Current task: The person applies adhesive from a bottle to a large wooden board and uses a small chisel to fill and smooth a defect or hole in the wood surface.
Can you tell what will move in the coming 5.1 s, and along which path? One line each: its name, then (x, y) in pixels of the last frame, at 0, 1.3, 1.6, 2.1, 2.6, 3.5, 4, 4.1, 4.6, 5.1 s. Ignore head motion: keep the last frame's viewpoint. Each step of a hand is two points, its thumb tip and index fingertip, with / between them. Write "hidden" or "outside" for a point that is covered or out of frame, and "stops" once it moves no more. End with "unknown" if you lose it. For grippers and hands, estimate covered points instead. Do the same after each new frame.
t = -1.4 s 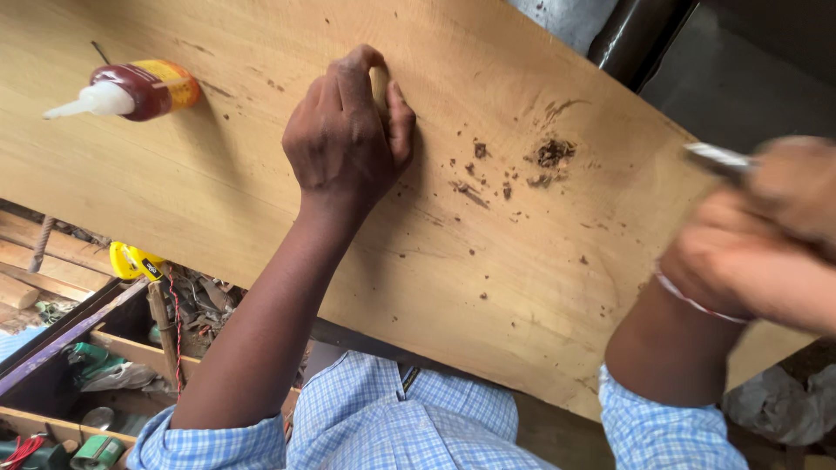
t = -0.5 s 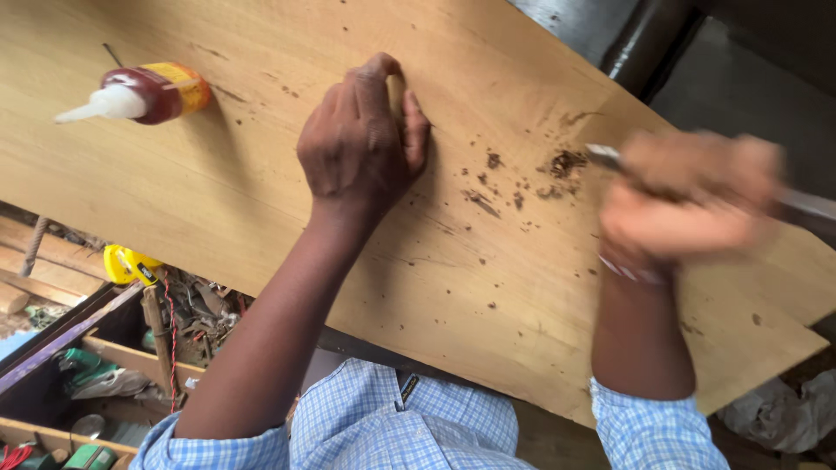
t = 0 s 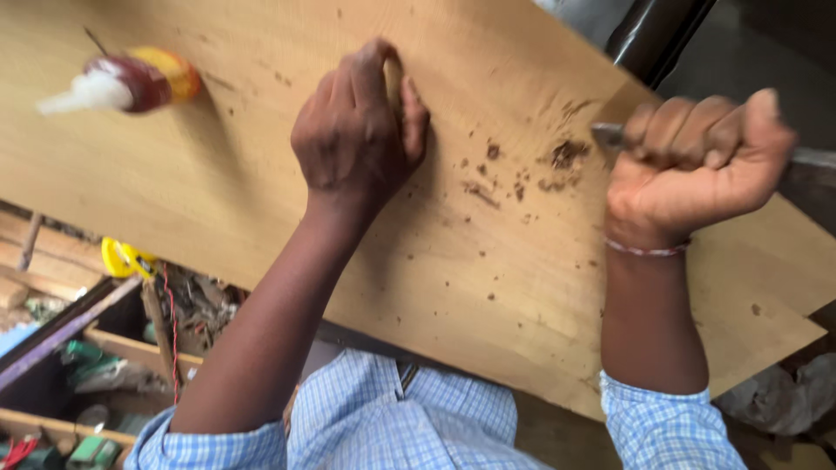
long metal chisel: (738, 149) (800, 308) (762, 328) (795, 272) outside outside (814, 103) (810, 89) outside outside
left hand: (397, 78)/(385, 47) (606, 371)/(633, 334) (337, 185)/(319, 156) (335, 238)/(293, 199) (389, 176)/(356, 141) (393, 178)/(361, 139) stops
right hand: (783, 106)/(715, 168) outside/(783, 311) (818, 302)/(789, 306) outside outside/(798, 211) outside/(762, 135) outside/(755, 127) (828, 29)/(756, 123) (812, 94)/(773, 150) outside/(817, 148)

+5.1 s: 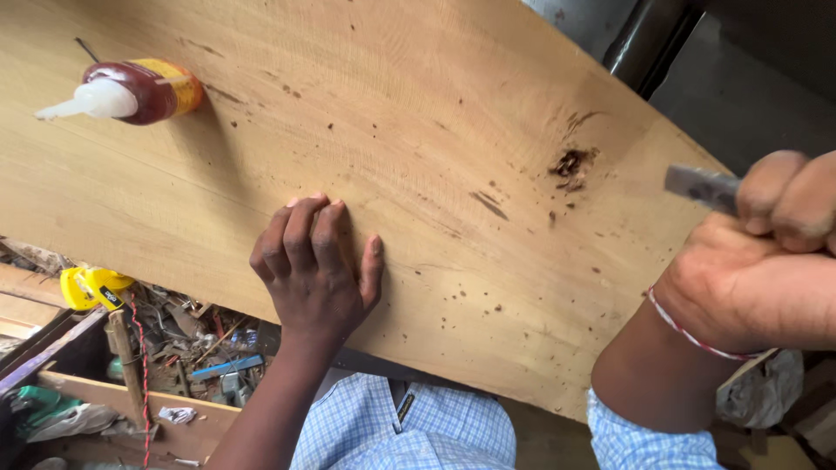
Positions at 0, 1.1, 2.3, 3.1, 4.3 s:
long metal chisel: (777, 204) (728, 302) (780, 212) (691, 141) (764, 254)
left hand: (371, 242)/(335, 209) (484, 243)/(468, 238) (445, 228)/(435, 226) (435, 237)/(420, 235) (450, 232)/(442, 221)
right hand: outside/(753, 218) (767, 287)/(714, 302) (799, 189)/(737, 222) (679, 88)/(649, 154) (815, 217)/(701, 234)

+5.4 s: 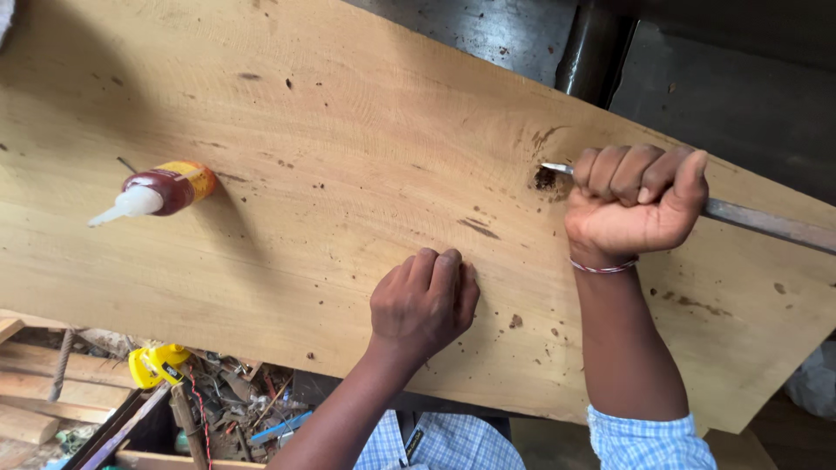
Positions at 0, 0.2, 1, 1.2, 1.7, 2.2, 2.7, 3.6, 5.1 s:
long metal chisel: (699, 206) (764, 220) (714, 219) (682, 187) (706, 206) (707, 207) (743, 277) (700, 264) hidden
left hand: (465, 261)/(452, 254) (464, 260)/(451, 253) (462, 254)/(448, 247) (462, 252)/(449, 246) (464, 253)/(452, 248) (490, 257)/(486, 205) (429, 277)/(422, 230) (373, 213)/(347, 183) (7, 294)/outside
right hand: (704, 167)/(644, 197) outside/(760, 244) (705, 162)/(646, 210) (702, 152)/(651, 194) (779, 139)/(686, 203) (800, 180)/(739, 202) (702, 277)/(711, 277) (641, 267)/(704, 239) outside

